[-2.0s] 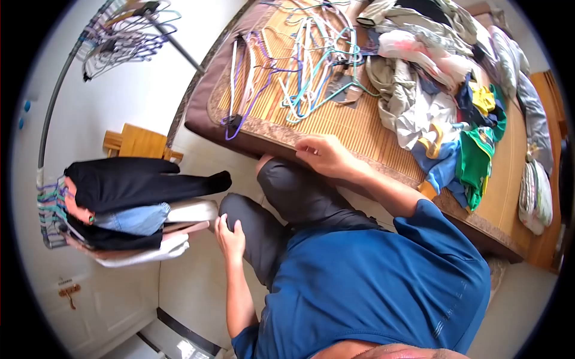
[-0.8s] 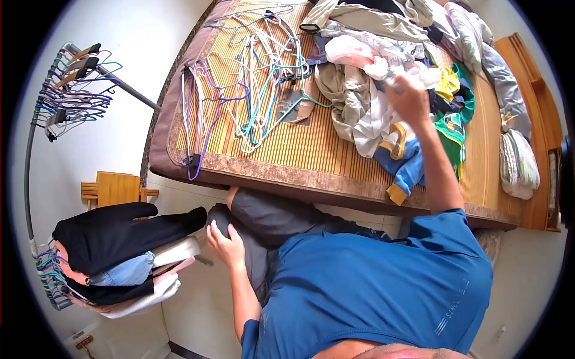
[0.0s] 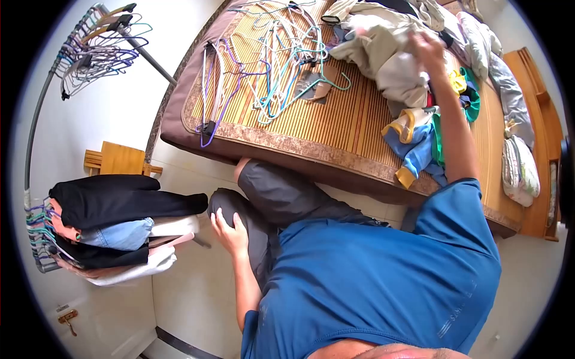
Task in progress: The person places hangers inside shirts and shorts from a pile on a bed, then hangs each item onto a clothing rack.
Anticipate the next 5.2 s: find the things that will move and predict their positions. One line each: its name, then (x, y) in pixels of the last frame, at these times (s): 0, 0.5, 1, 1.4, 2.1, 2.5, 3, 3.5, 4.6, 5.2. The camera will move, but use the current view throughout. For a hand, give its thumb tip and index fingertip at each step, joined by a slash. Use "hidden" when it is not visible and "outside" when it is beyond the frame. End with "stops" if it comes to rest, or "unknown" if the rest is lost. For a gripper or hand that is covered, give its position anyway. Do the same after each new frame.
beige elastic-waist pants: (377, 49) (363, 52) (271, 128) (287, 131) (267, 154) (247, 178) (240, 200) (236, 202) (231, 244) (244, 231)
white garment: (402, 79) (420, 120) (344, 127) (401, 91) (396, 87) stops
left hand: (235, 215)/(219, 208) (237, 213)/(225, 205) (272, 178)/(247, 160) (249, 167)/(244, 160) (216, 208)/(215, 203) (242, 214)/(243, 199) (234, 225)/(232, 215) (225, 250)/(207, 235) (212, 264)/(212, 260) (238, 238)/(238, 235)
right hand: (410, 31)/(412, 33) outside (354, 151)/(350, 130) (436, 66)/(439, 58) (315, 131)/(323, 117) (257, 245)/(250, 239) (249, 210)/(239, 180) (251, 265)/(246, 260) (267, 191)/(259, 193) (280, 109)/(282, 105)

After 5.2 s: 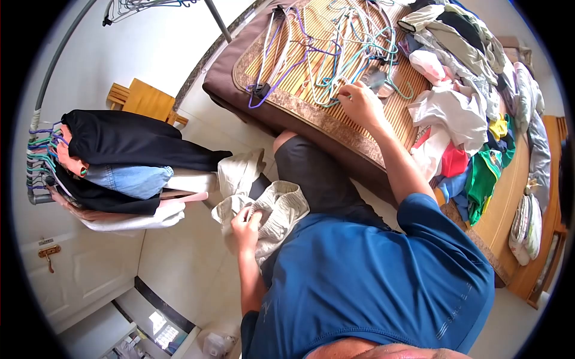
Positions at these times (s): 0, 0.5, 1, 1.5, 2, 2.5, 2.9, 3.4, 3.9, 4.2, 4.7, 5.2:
beige elastic-waist pants: (265, 206) (262, 205) (262, 205) (262, 208) (257, 213) (253, 215) (250, 220) (250, 222) (251, 230) (249, 230) (250, 224) (246, 224)
white plastic hanger: (325, 76) (320, 74) (351, 50) (371, 24) (291, 158) (285, 203) (276, 193) (257, 205) (232, 223) (228, 223) (231, 206) (225, 205)
teal plastic hanger: (370, 76) (371, 83) (369, 92) stops
left hand: (258, 211)/(258, 208) (253, 206)/(254, 200) (250, 206)/(251, 200) (251, 207)/(251, 201) (228, 188)/(223, 182) (218, 191)/(217, 187) (214, 201)/(207, 188) (212, 204)/(205, 193) (219, 213)/(216, 201) (223, 212)/(218, 208) (217, 207)/(213, 207) (201, 207)/(199, 210)
right hand: (341, 95)/(343, 91) (318, 92)/(334, 89) (348, 79)/(350, 84) (372, 74)/(371, 72) (376, 174)/(377, 172) (393, 192)/(390, 196) (395, 158)/(397, 164) (373, 169)/(370, 175) (325, 191)/(307, 198) (313, 189)/(312, 197) (301, 179)/(282, 162) (301, 173)/(279, 154)

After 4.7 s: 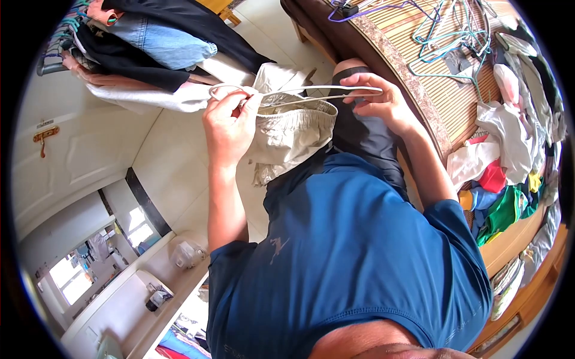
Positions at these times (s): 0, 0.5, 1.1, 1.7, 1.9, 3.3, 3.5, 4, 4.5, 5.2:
beige elastic-waist pants: (289, 130) (284, 129) (277, 128) (266, 123) (264, 121) (207, 36) (220, 60) (224, 62) (235, 78) (227, 80)
white plastic hanger: (287, 94) (282, 91) (275, 91) (248, 90) (244, 87) (150, 43) (156, 48) (142, 79) (199, 45) outside
left hand: (258, 97)/(254, 96) (240, 92)/(235, 95) (228, 94)/(226, 99) (200, 103)/(200, 107) (191, 106)/(191, 110) (138, 54)/(138, 57) (141, 55)/(142, 60) (116, 79)/(125, 72) (187, 28)/(192, 35) (160, 109)/(159, 99)
right hand: (362, 108)/(349, 82) (364, 102)/(350, 72) (317, 107)/(321, 103) (327, 82)/(325, 86) (334, 70)/(331, 72) outside outside outside (289, 10)/outside outside

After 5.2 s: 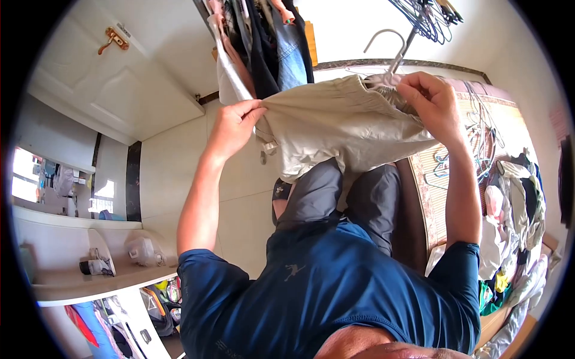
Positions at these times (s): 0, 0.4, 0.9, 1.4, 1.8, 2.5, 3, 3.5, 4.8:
beige elastic-waist pants: (337, 126) (339, 125) (340, 132) (352, 114) (379, 123) (392, 69) (332, 25) (317, 50) (293, 50)
white plastic hanger: (385, 76) (374, 73) (352, 74) (398, 63) (438, 80) outside outside outside hidden
left hand: (262, 109)/(264, 102) (254, 118)/(254, 110) (321, 102)/(317, 82) (301, 72)/(303, 64) (349, 62)/(355, 54) (333, 145)/(326, 128) (326, 182)/(321, 165) (325, 182)/(320, 165) (332, 183)/(330, 165)
right hand: (403, 86)/(402, 85) (390, 80)/(390, 77) (376, 77)/(374, 73) (429, 90)/(430, 66) (478, 156)/(477, 136) (441, 31)/(440, 41) outside (282, 2)/outside (431, 148)/(436, 137)

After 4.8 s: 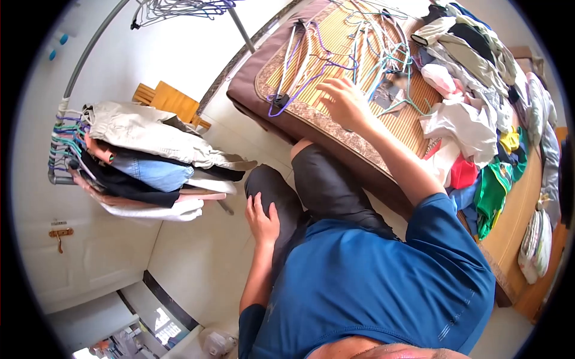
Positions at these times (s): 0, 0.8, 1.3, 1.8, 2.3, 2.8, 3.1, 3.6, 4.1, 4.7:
white garment: (465, 126) (465, 126) (465, 126) (464, 126) (410, 132) (383, 140) (397, 144) (476, 121) (475, 128) (475, 128)
beige zip jacket: (472, 63) (472, 63) (472, 63) (472, 63) (472, 63) (472, 63) (472, 63) (472, 63) (479, 62) (501, 48)
bunch of purple and white hangers: (298, 67) (319, 47) (325, 45) stops
right hand: (322, 99)/(317, 85) (320, 81)/(303, 67) (376, 84)/(377, 77) (471, 130)/(470, 126) (379, 159)/(380, 155) (408, 143)/(417, 132) (438, 115)/(432, 113) (505, 120)/(508, 119) (465, 57)/(467, 38) unknown

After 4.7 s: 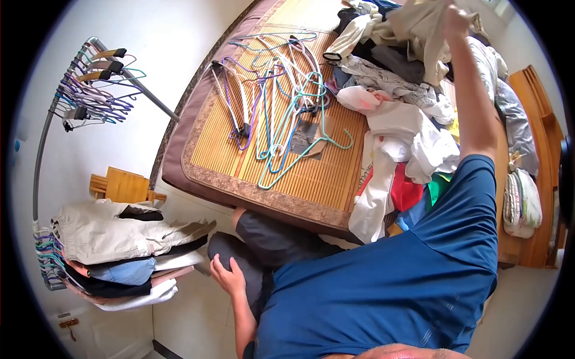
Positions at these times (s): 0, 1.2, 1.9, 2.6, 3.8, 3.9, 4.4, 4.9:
beige zip jacket: (424, 31) (256, 230) (238, 246) (250, 219) (252, 228) (253, 228) (250, 230) (249, 232)
left hand: (231, 260)/(216, 255) (224, 266)/(224, 258) (180, 271)/(173, 267) (249, 219)/(252, 220) (242, 237)/(245, 238) (242, 238)/(245, 240) (240, 244)/(243, 244) (225, 237)/(227, 238)
right hand: (452, 5)/(450, 7) (255, 311)/(238, 296) (257, 144)/(257, 136) (263, 249)/(262, 244) (269, 232)/(264, 241) (269, 232)/(262, 241) (262, 232)/(257, 228) (270, 244)/(282, 254)

